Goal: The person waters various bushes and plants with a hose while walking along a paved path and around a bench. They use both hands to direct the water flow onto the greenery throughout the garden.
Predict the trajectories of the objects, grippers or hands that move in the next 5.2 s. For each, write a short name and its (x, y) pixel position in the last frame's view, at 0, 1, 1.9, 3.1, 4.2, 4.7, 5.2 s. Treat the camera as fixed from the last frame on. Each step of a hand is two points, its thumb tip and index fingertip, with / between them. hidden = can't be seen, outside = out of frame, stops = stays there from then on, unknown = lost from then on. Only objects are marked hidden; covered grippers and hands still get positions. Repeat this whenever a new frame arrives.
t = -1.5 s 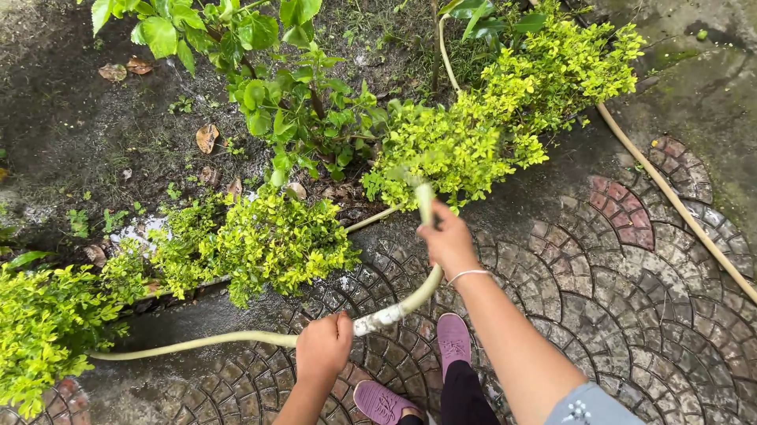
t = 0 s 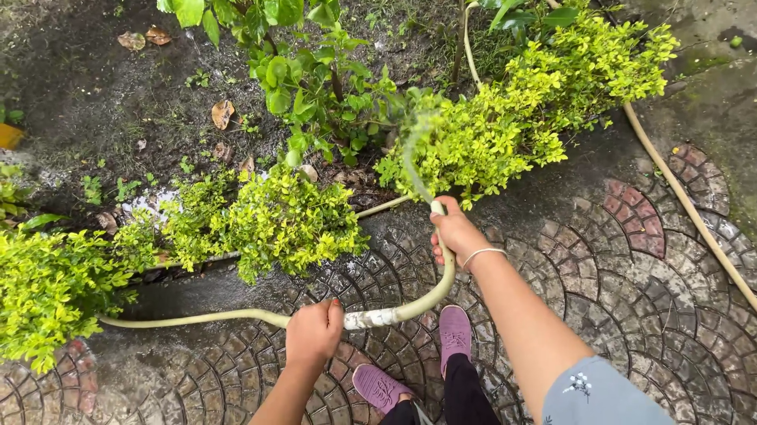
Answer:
pale yellow garden hose: (373, 319) (338, 322) (339, 333) (313, 352) (437, 239) (480, 234) (479, 227)
left hand: (336, 302)/(333, 318) (302, 317)/(306, 327) (300, 314)/(298, 326) (266, 341)/(271, 351) (399, 227)/(400, 245) (455, 228)/(452, 254) (447, 215)/(448, 236)
right hand: (435, 215)/(434, 203) (421, 192)/(419, 173) (396, 197)/(402, 229) (346, 267)/(346, 269) (505, 185)/(491, 182) (511, 158)/(504, 156) (518, 155)/(509, 154)

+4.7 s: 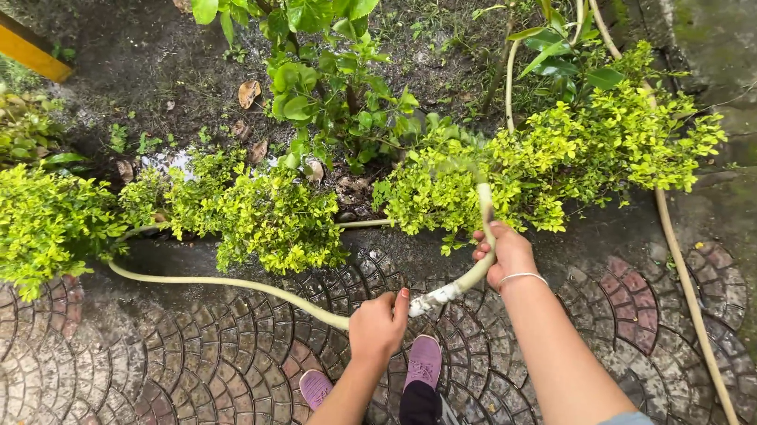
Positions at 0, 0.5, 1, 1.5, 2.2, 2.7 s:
pale yellow garden hose: (433, 299) (435, 290) (454, 265) (486, 258) (491, 259) (490, 269)
left hand: (403, 290)/(397, 313) (398, 275)/(398, 293) (418, 240)/(415, 261) (451, 232)/(445, 252) (461, 230)/(453, 251) (456, 244)/(447, 265)
right hand: (492, 227)/(487, 221) (501, 225)/(494, 220) (532, 223)/(526, 219) (576, 220)/(582, 214) (572, 212)/(564, 206) (563, 224)/(558, 216)

